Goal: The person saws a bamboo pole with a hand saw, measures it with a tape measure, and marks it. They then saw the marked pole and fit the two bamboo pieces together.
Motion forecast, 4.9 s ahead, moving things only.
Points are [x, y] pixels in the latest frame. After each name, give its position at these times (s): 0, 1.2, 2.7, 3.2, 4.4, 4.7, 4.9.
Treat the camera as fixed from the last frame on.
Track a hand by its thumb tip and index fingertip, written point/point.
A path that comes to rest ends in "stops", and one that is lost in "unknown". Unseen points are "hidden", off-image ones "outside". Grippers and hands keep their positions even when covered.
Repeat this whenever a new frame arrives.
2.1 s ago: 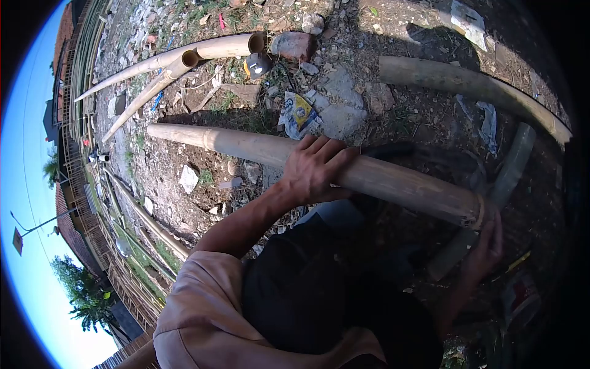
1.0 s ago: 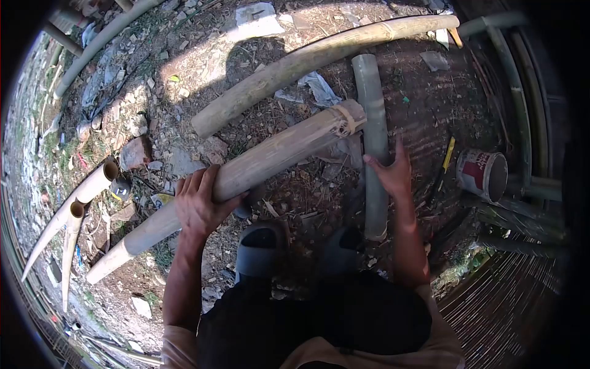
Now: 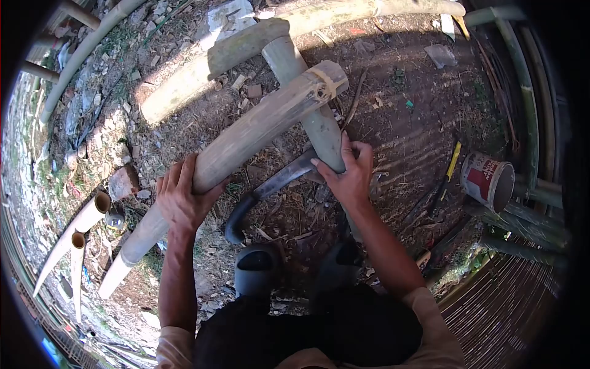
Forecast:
long pale bamboo pole: [210, 168] [241, 176] [315, 189] [218, 204] [221, 208] [267, 203] [281, 206]
short green bamboo piece: [320, 127] [339, 171] stops
hand saw with blue blade and wooden handle: hidden hidden [452, 250] hidden [513, 253] [483, 181] [458, 186]
left hand: [220, 184]/[192, 153] [264, 189]/[239, 152] [371, 142]/[365, 107] [387, 136]/[344, 111] [378, 150]/[359, 117] [394, 154]/[380, 117] [390, 153]/[378, 115]
right hand: [318, 164]/[347, 132] [390, 111]/[391, 112] [442, 257]/[449, 254] [411, 257]/[420, 249] [481, 245]/[479, 243] [471, 265]/[465, 259] [467, 260]/[457, 252]

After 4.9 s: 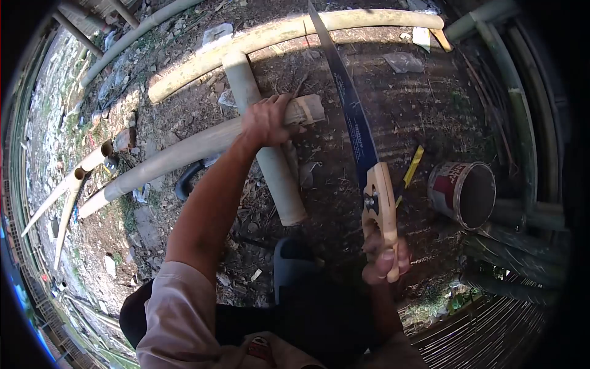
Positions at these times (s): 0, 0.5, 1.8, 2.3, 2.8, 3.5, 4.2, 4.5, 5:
long pale bamboo pole: [194, 149] [201, 147] [214, 147] [201, 148] [197, 145] stops
hand saw with blue blade and wooden handle: [363, 152] [341, 165] [347, 168] [333, 144] [337, 157] [322, 128] [326, 129] [339, 179] [322, 114]
left hand: [300, 128]/[288, 96] [300, 132]/[285, 99] [313, 104]/[290, 116] [288, 133]/[278, 103] [285, 127]/[271, 105] [278, 121]/[271, 103] [283, 124]/[272, 99] [276, 121]/[268, 105] [277, 122]/[267, 103]
right hand: [384, 251]/[377, 245] [357, 234]/[360, 232] [377, 236]/[362, 233] [364, 237]/[351, 234] [358, 228]/[348, 228] [353, 160]/[339, 174] [358, 195]/[344, 203] [362, 256]/[347, 251] [364, 174]/[347, 188]

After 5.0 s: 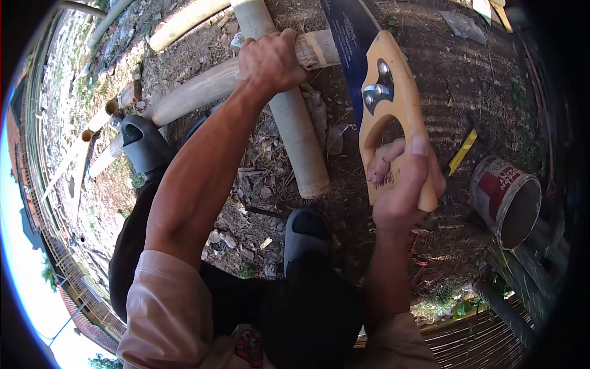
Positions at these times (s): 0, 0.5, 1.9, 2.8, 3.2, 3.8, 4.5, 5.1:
long pale bamboo pole: [195, 94] [196, 96] [195, 96] [160, 109] [160, 111] [167, 99] [192, 86] [192, 82]
hand saw with blue blade and wooden handle: [367, 65] [374, 103] [363, 67] [336, 16] [322, 20] [338, 30] [354, 37] [364, 162]
right hand: [421, 174]/[390, 184] [412, 205]/[385, 206] [401, 160]/[379, 174] [401, 126]/[374, 153] [395, 135]/[364, 147] [399, 135]/[368, 152] [398, 142]/[373, 159] [391, 290]/[373, 288]

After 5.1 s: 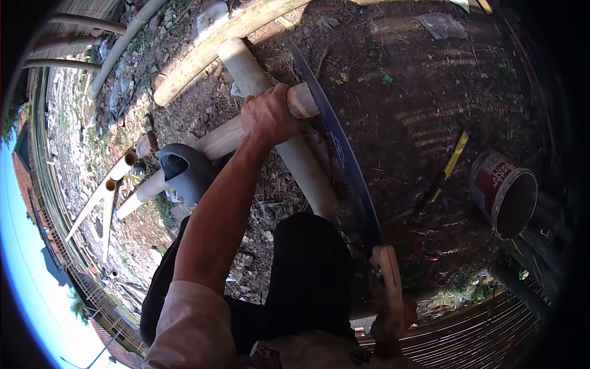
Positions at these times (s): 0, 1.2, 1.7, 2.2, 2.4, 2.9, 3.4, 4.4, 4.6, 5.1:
long pale bamboo pole: [208, 148] [208, 138] [207, 138] [208, 136] stops
hand saw with blue blade and wooden handle: [360, 194] [360, 182] [324, 117] [357, 198] [327, 125] [354, 192] [325, 124] [338, 163] [347, 195] [327, 144]
left hand: [305, 125]/[287, 95] [300, 110]/[276, 85] [296, 106]/[273, 85] [297, 109]/[271, 79] [292, 105]/[268, 75] [288, 102]/[267, 79] [295, 102]/[269, 73] [291, 103]/[272, 73] stops
right hand: [388, 293]/[377, 291] [392, 275]/[371, 265] [355, 188]/[348, 201] [374, 254]/[358, 251] [362, 211]/[352, 215] [380, 255]/[360, 248] [357, 199]/[350, 208] [363, 232]/[352, 228] [371, 251]/[357, 250] [347, 218]/[345, 215]

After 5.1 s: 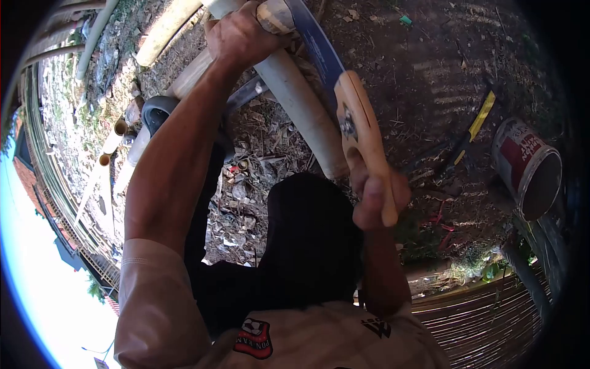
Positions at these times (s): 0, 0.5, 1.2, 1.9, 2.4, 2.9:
long pale bamboo pole: [188, 81] [183, 82] [187, 83] [183, 85] [175, 105] [190, 102]
hand saw with blue blade and wooden handle: [338, 81] [337, 78] [340, 76] [369, 170] [455, 178] [446, 152]
left hand: [285, 39]/[262, 12] [286, 42]/[261, 14] [283, 34]/[256, 9] [286, 35]/[252, 2] [286, 36]/[257, 9] [308, 64]/[268, 29]
right hand: [367, 179]/[361, 174] [372, 174]/[360, 185] [381, 175]/[369, 177] [399, 283]/[396, 272] [420, 247]/[436, 244] [405, 221]/[412, 213]

